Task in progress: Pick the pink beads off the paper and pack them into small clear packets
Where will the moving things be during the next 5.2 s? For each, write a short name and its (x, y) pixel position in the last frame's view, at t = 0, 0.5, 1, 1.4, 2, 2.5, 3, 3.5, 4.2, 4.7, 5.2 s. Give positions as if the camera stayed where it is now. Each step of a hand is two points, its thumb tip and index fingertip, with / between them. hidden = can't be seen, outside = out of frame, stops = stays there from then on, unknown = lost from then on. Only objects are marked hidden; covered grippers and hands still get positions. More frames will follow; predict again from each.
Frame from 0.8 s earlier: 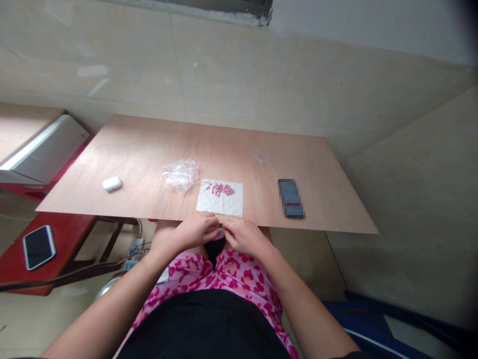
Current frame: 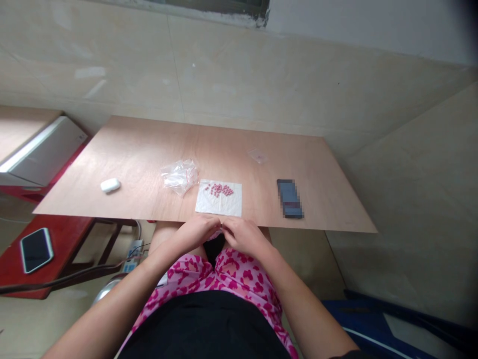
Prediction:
small clear packet: (219, 232) (215, 239) (219, 228) (222, 227) (220, 231) (216, 237) (221, 232) (222, 232) (265, 157) (260, 156) (260, 156)
left hand: (219, 227)/(217, 232) (219, 234)/(213, 239) (217, 222)/(214, 226) (216, 219)/(214, 224) (219, 219)/(215, 223) (218, 214)/(213, 217) (218, 223)/(210, 228) (225, 231)/(213, 234) (220, 224)/(211, 234) (197, 195)/(197, 201) (180, 170)/(179, 156)
right hand: (225, 230)/(219, 229) (223, 236)/(221, 238) (228, 229)/(222, 230) (231, 228)/(233, 234) (221, 224)/(228, 237) (222, 220)/(231, 236) (219, 224)/(223, 230) (222, 223)/(222, 223) (271, 157)/(276, 153) (269, 168)/(270, 164) (253, 210)/(251, 210)

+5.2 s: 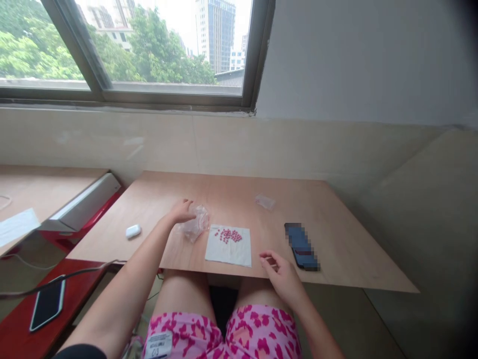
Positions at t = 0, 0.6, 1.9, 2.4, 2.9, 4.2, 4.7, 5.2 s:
small clear packet: hidden (201, 218) (223, 264) (218, 257) (217, 251) (210, 246) stops
left hand: (192, 216)/(193, 203) (209, 225)/(206, 212) (228, 276)/(229, 262) (223, 264)/(221, 254) (223, 257)/(220, 245) (213, 251)/(210, 241) stops
right hand: (260, 259)/(259, 259) (248, 262)/(245, 263) (223, 277)/(220, 279) (236, 255)/(233, 257) (244, 239)/(242, 237) (217, 235)/(216, 235) (216, 231)/(216, 237) (219, 235)/(216, 235)

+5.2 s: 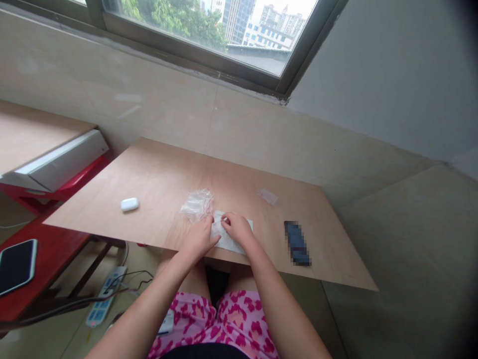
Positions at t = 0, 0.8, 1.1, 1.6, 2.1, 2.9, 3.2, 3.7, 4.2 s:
small clear packet: (215, 230) (216, 226) (217, 226) (219, 225) (214, 227) (216, 232) (217, 231) (221, 239) (216, 235)
left hand: (217, 235)/(215, 226) (220, 232)/(217, 222) (221, 232)/(217, 220) (228, 226)/(227, 223) (214, 215)/(224, 219) (219, 220)/(225, 222) (220, 220)/(225, 222) (231, 233)/(234, 230) (220, 221)/(230, 227)
right hand: (224, 222)/(221, 222) (225, 217)/(223, 216) (226, 216)/(223, 218) (231, 229)/(228, 229) (228, 234)/(226, 236) (245, 228)/(243, 232) (244, 232)/(242, 232) (244, 221)/(242, 223) (243, 230)/(241, 232)

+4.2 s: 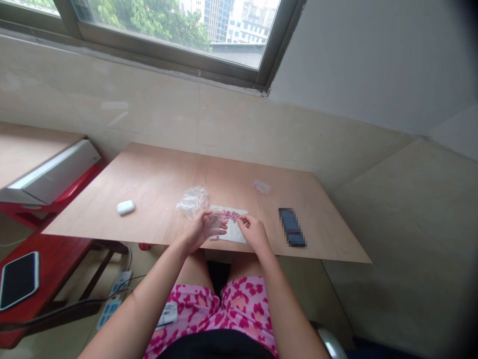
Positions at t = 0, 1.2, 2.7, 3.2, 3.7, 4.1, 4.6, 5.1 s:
left hand: (214, 212)/(224, 217) (218, 215)/(225, 215) (209, 205)/(221, 210) stops

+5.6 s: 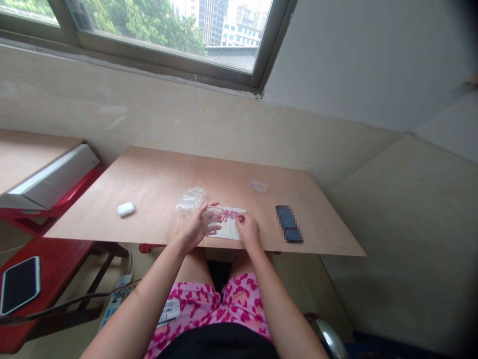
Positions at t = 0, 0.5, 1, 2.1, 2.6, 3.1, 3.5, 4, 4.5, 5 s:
small clear packet: (209, 219) (213, 221) (216, 223) (241, 240) stops
left hand: (208, 204)/(218, 203) (223, 224)/(225, 216) (224, 227)/(227, 219) (240, 241)/(236, 244) stops
right hand: (239, 219)/(237, 220) (238, 217)/(236, 218) (226, 217)/(223, 216) (241, 242)/(240, 244) stops

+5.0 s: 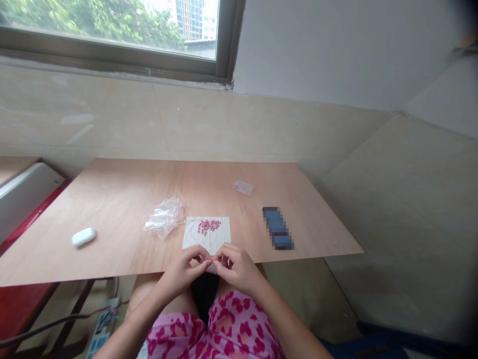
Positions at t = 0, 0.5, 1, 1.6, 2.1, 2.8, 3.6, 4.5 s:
small clear packet: (211, 266) (210, 262) (207, 258) (207, 262) (241, 190) stops
small clear packet: hidden hidden hidden hidden hidden (166, 217) (200, 260) (202, 272)
left hand: (211, 260)/(208, 266) (205, 256)/(205, 260) (201, 250)/(200, 254) (203, 251)/(197, 251) (182, 237)/(183, 240) (170, 227)/(168, 213) (207, 267)/(204, 249) (208, 280)/(211, 261)
right hand: (216, 264)/(217, 268) (217, 262)/(219, 267) (219, 260)/(222, 265) (213, 251)/(214, 252) (248, 190)/(255, 183) (236, 238)/(234, 237) (207, 261)/(205, 263) (194, 294)/(203, 291)

